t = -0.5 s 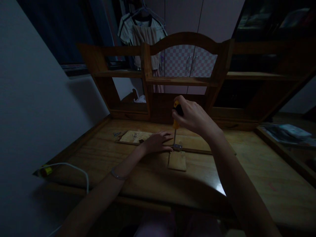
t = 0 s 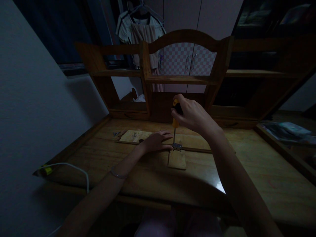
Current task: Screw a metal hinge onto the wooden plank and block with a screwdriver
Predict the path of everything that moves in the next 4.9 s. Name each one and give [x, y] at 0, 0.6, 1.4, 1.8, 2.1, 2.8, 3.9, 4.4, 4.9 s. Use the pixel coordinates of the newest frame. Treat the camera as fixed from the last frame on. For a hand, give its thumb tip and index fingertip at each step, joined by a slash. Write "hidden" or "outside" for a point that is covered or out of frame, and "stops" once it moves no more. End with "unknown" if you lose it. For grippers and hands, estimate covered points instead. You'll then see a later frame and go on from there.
yellow and black screwdriver: [175, 122] [176, 122] [178, 121] [177, 122] [176, 121] [174, 120] [208, 98] [217, 98] [219, 100]
left hand: [173, 149]/[175, 137] [171, 150]/[174, 136] [170, 149]/[172, 138] [170, 148]/[172, 138] [170, 149]/[172, 138] [171, 149]/[173, 138] [132, 122]/[131, 120] [114, 134]/[115, 133] [116, 124]/[117, 123]
right hand: [175, 110]/[174, 103] [174, 110]/[174, 102] [177, 110]/[174, 103] [173, 108]/[175, 105] [174, 105]/[172, 100] [172, 106]/[171, 103] [215, 78]/[220, 70] [225, 77]/[231, 67] [225, 80]/[229, 72]

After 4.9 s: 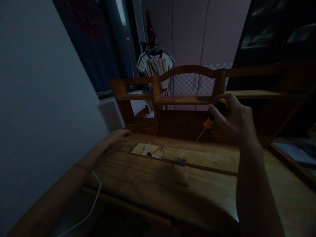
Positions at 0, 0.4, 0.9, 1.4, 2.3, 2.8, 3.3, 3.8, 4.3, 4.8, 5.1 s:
yellow and black screwdriver: [209, 122] [207, 132] [202, 132] [198, 134] [188, 137] [187, 136] [187, 137] [184, 138] stops
left hand: [130, 137]/[130, 136] [185, 154]/[186, 152] [183, 158]/[184, 157] [183, 158]/[185, 157] [184, 160]/[185, 158] [184, 160]/[184, 159] [184, 160]/[185, 159] [185, 160]/[186, 159] [176, 161]/[180, 149] [172, 164]/[178, 149] [172, 163]/[178, 150]
right hand: [211, 107]/[215, 101] [203, 121]/[209, 119] [198, 123]/[204, 121] [195, 124]/[198, 121] [185, 128]/[188, 125] [186, 126]/[189, 124] [184, 128]/[187, 125] [180, 128]/[183, 126] [182, 130]/[183, 128] [179, 128]/[183, 128] [183, 127]/[184, 124]

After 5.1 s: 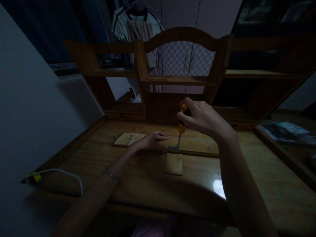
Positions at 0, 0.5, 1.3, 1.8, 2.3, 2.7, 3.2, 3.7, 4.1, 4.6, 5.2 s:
left hand: [165, 152]/[170, 138] [165, 151]/[169, 139] [167, 150]/[172, 146] stops
right hand: [179, 113]/[180, 108] [179, 110]/[183, 109] [183, 109]/[186, 107] [181, 107]/[185, 101] [181, 111]/[183, 104] [176, 111]/[178, 104] [179, 109]/[178, 101] [174, 110]/[178, 102] [178, 111]/[177, 104] [173, 111]/[176, 106] [178, 116]/[180, 107]

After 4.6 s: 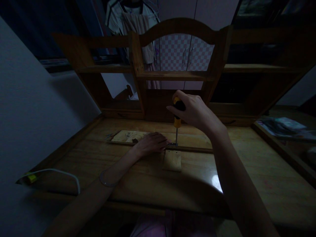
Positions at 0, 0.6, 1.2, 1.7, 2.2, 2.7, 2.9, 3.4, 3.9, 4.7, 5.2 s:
yellow and black screwdriver: [177, 120] [178, 121] [178, 121] [177, 121] [179, 119] [187, 115] [182, 118] [183, 120] [186, 119] [188, 117] [189, 116]
left hand: [164, 146]/[169, 142] [164, 147]/[169, 142] [164, 148]/[173, 145] [165, 148]/[174, 145] [165, 150]/[175, 146] [165, 150]/[176, 146] [165, 151]/[177, 146] [165, 150]/[172, 143] [166, 148]/[171, 143] [165, 145]/[174, 139] [167, 145]/[174, 140]
right hand: [170, 108]/[173, 103] [175, 113]/[177, 103] [171, 111]/[186, 109] [170, 108]/[181, 108] [173, 104]/[178, 105] [185, 97]/[192, 99] [179, 102]/[189, 105] [179, 104]/[189, 106] [183, 103]/[191, 105] [186, 99]/[193, 101] [188, 98]/[191, 100]

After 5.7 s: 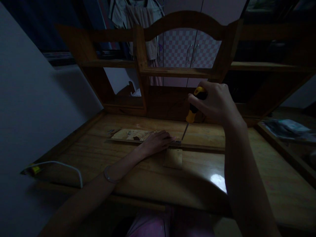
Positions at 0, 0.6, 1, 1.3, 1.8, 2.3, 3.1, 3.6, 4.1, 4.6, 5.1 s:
yellow and black screwdriver: [191, 115] [193, 113] [189, 116] [188, 116] [187, 117] [189, 117] [187, 117] stops
right hand: [191, 96]/[197, 99] [194, 94]/[198, 98] [188, 99]/[196, 102] [186, 99]/[195, 102] [186, 100]/[195, 103] [188, 99]/[196, 102] [185, 99]/[192, 102] [189, 104]/[187, 102] [182, 100]/[185, 99] [181, 100]/[188, 99] [183, 100]/[183, 100]

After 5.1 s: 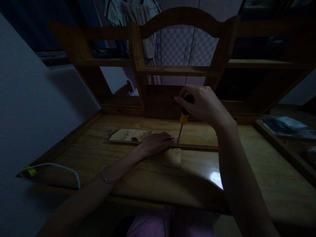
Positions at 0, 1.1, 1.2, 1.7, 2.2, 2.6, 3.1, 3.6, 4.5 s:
right hand: [180, 99]/[180, 99] [182, 100]/[180, 98] [181, 100]/[181, 98] [180, 100]/[184, 96] [179, 99]/[186, 96] [183, 100]/[179, 98] [180, 98]/[181, 95] [182, 102]/[179, 96] [180, 103]/[179, 97]

